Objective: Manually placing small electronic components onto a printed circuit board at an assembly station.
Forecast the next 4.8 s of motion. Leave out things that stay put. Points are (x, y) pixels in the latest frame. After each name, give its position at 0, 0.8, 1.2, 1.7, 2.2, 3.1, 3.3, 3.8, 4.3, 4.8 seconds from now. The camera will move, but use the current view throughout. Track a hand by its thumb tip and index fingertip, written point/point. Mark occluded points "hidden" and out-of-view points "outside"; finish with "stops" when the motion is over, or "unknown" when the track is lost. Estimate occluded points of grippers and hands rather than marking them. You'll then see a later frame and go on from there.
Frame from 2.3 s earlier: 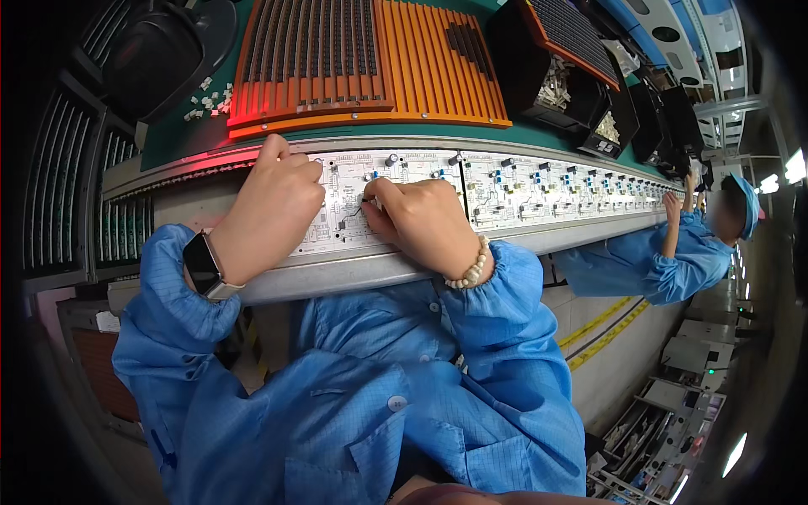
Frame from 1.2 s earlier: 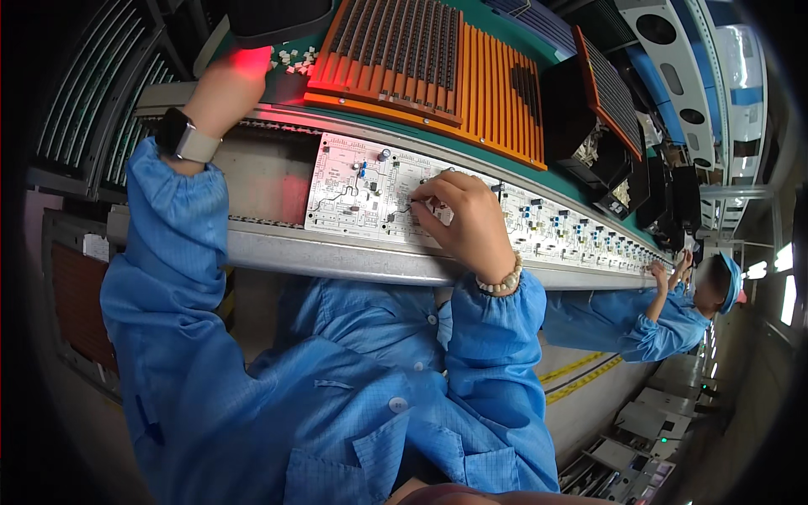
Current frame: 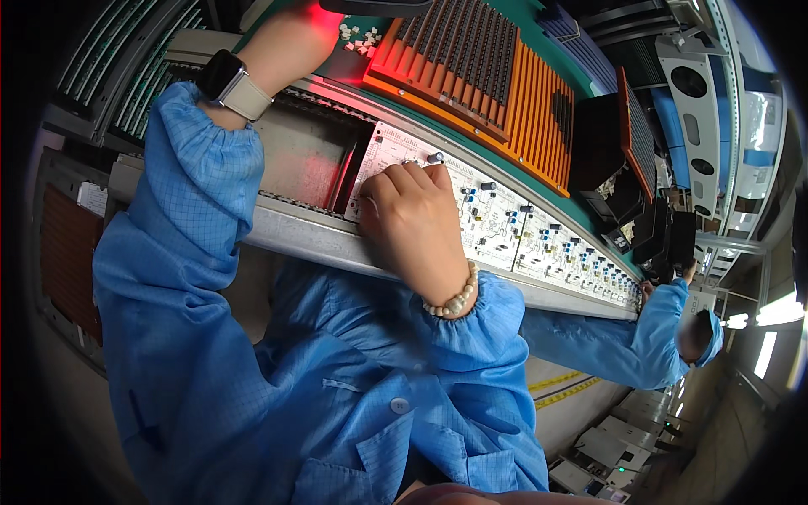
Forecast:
small white connector: hidden hidden hidden (617, 180) (539, 218) (481, 244) (483, 246) (483, 248) (491, 252) (491, 252)
left hand: (314, 34)/(325, 17) (321, 57)/(324, 44) (321, 133)/(325, 114) (412, 157)/(419, 153) (475, 206)/(475, 201) (473, 212)/(484, 201) (478, 207)/(489, 192) (325, 54)/(322, 49) (321, 39)/(321, 33) (326, 35)/(324, 31)
right hand: (371, 202)/(375, 193) (605, 188)/(610, 184) (582, 169)/(592, 169) (614, 175)/(617, 171) (527, 228)/(535, 215) (477, 246)/(480, 243) (480, 248)/(483, 246) (479, 254)/(481, 249) (586, 222)/(598, 212) (584, 170)/(588, 167)

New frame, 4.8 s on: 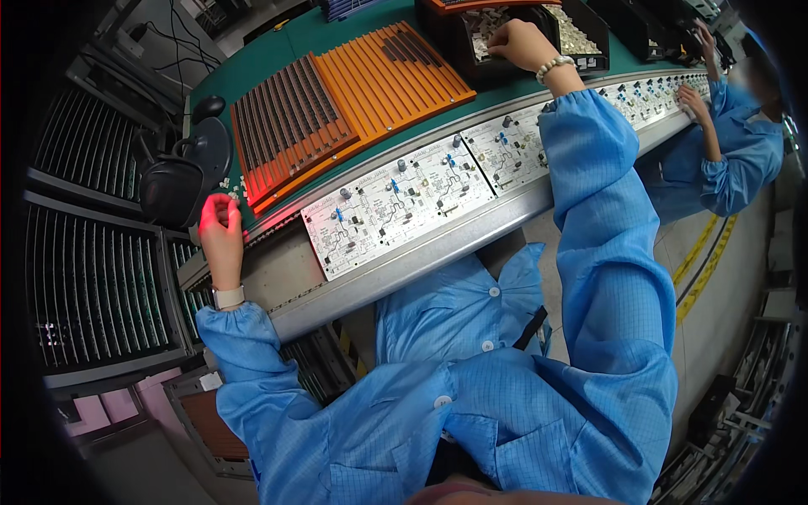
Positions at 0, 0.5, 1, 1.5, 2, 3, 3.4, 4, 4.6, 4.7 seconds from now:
left hand: (233, 202)/(231, 200) (348, 222)/(346, 214) (368, 211)/(363, 209) (369, 213)/(365, 209) (372, 212)/(369, 208) (297, 191)/(293, 180) (245, 196)/(242, 194) (238, 205)/(232, 199) (230, 205)/(225, 196) (231, 204)/(226, 195)
right hand: (489, 49)/(490, 43) (475, 69)/(472, 63) (413, 192)/(415, 182) (407, 218)/(399, 208) (409, 220)/(408, 206) (402, 231)/(401, 219) (403, 231)/(406, 220) (418, 229)/(411, 219) (419, 234)/(410, 228) (419, 233)/(411, 227)

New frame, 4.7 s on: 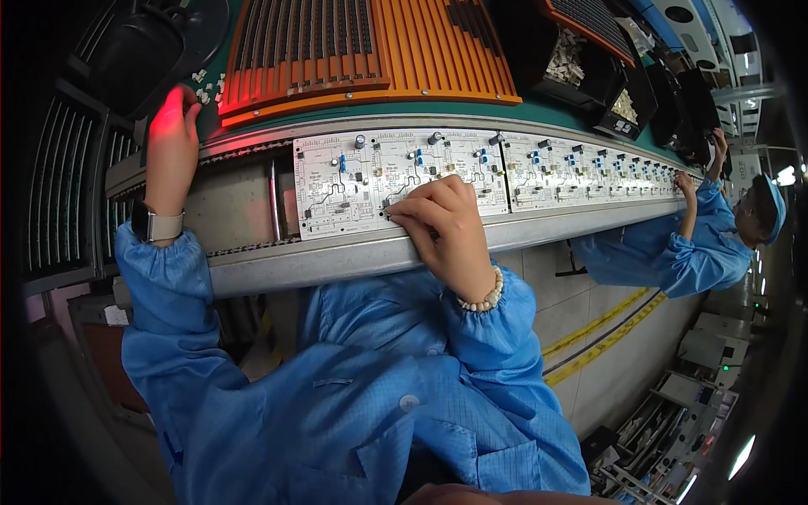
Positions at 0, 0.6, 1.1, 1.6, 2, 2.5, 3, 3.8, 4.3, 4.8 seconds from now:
left hand: (192, 104)/(192, 91) (193, 110)/(193, 101) (257, 141)/(266, 129) (267, 151)/(272, 141) (275, 155)/(283, 144) (290, 168)/(293, 154) (303, 186)/(306, 174) (303, 188)/(314, 163) (291, 184)/(310, 152) (288, 186)/(309, 152)
right hand: (401, 219)/(398, 210) (525, 139)/(540, 118) (511, 96)/(541, 63) (513, 91)/(536, 61) (521, 91)/(543, 63) (545, 91)/(556, 72) (559, 88)/(561, 83) (486, 139)/(483, 127) (485, 136)/(479, 134) (484, 139)/(475, 131)

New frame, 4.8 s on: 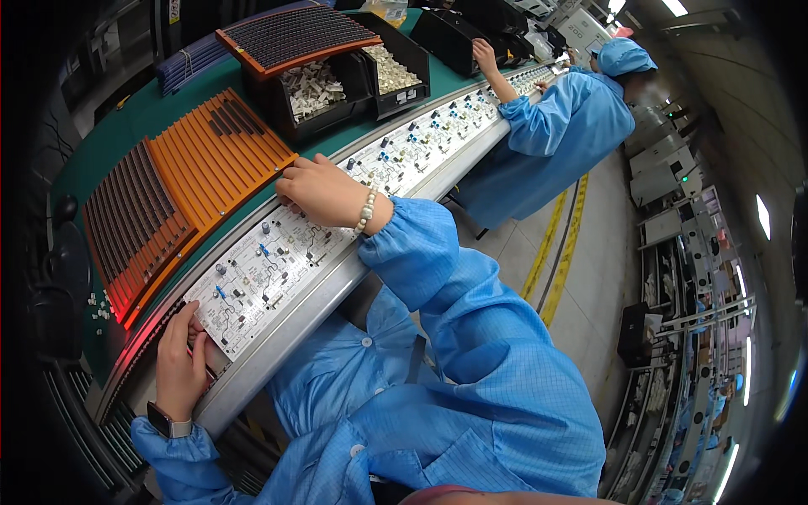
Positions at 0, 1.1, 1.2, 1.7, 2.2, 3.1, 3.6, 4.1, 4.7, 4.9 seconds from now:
left hand: (196, 336)/(192, 305) (198, 347)/(193, 302) (199, 347)/(194, 302) (200, 347)/(196, 301) (209, 345)/(204, 297) (203, 331)/(198, 299) (190, 333)/(187, 321) (196, 341)/(191, 334) (221, 458)/(227, 454) (249, 476)/(254, 467)
right hand: (299, 201)/(289, 201) (300, 204)/(289, 200) (299, 204)/(289, 200) (294, 200)/(285, 191) (253, 317)/(244, 309) (257, 378)/(252, 370) (334, 373)/(330, 407) (267, 330)/(287, 383) (242, 461)/(304, 467) (277, 463)/(325, 452)

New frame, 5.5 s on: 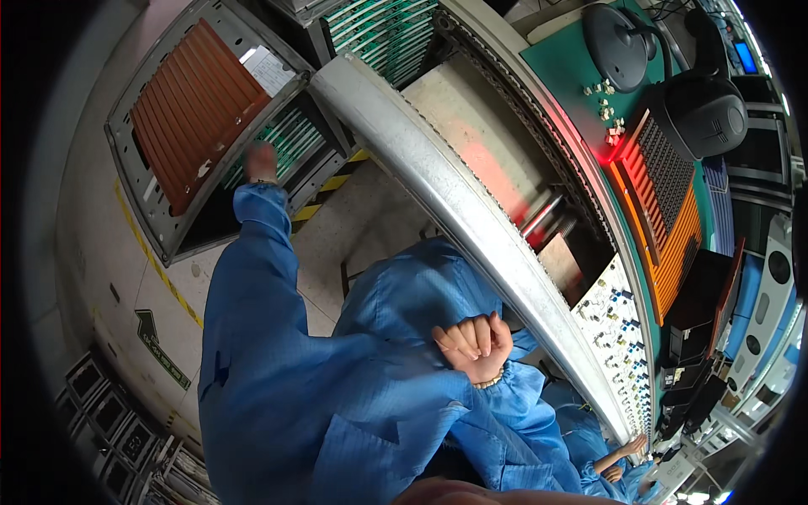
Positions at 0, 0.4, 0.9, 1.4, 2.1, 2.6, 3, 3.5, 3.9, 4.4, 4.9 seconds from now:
white printed circuit board: hidden (334, 203) (315, 302) (519, 120) (529, 40) (594, 87) (619, 105) (650, 152) (664, 169) (654, 146) (653, 148)
left hand: (245, 142)/(254, 145) (319, 229)/(326, 222) (259, 298)/(294, 289) (356, 58)/(388, 39) outside (457, 9)/(467, 5) (486, 16)/(495, 11) (536, 70)/(546, 59) (569, 86)/(579, 74) (538, 57)/(548, 41) (545, 61)/(555, 51)
right hand: (497, 310)/(489, 352) (480, 312)/(478, 353) (496, 386)/(419, 366) (592, 211)/(579, 172) (581, 96)/(578, 76) (637, 147)/(632, 121) (659, 163)/(651, 141) (686, 203)/(678, 182) (691, 222)/(684, 204) (684, 197)/(675, 181) (683, 197)/(674, 186)

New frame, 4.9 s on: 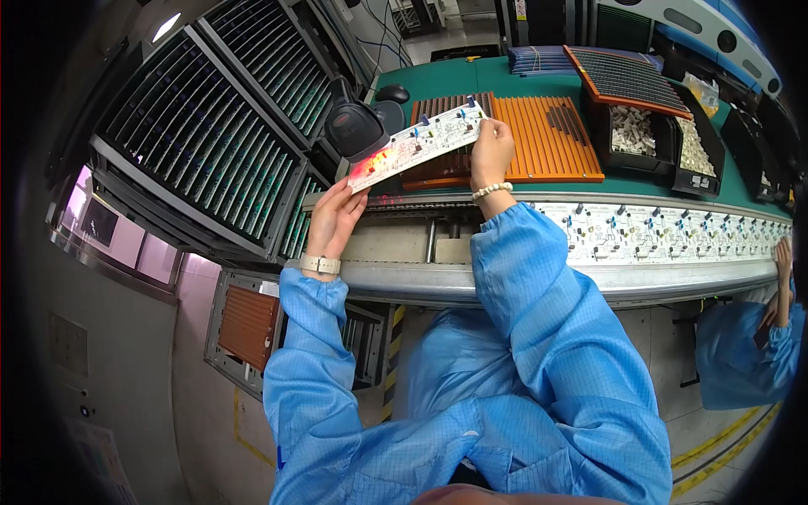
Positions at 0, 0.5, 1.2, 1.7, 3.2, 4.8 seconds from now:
white printed circuit board: (417, 144) (402, 229) (406, 233) (426, 233) (434, 215) (434, 215)
left hand: (344, 190)/(350, 177) (337, 234)/(331, 229) (345, 245)/(337, 239) (359, 219)/(353, 213) (445, 171)/(446, 165) (477, 239)/(478, 234)
right hand: (481, 119)/(478, 122) (452, 241)/(474, 243) (455, 242)/(478, 240) (561, 143)/(564, 130) (569, 151)/(569, 150) (549, 145)/(551, 140)

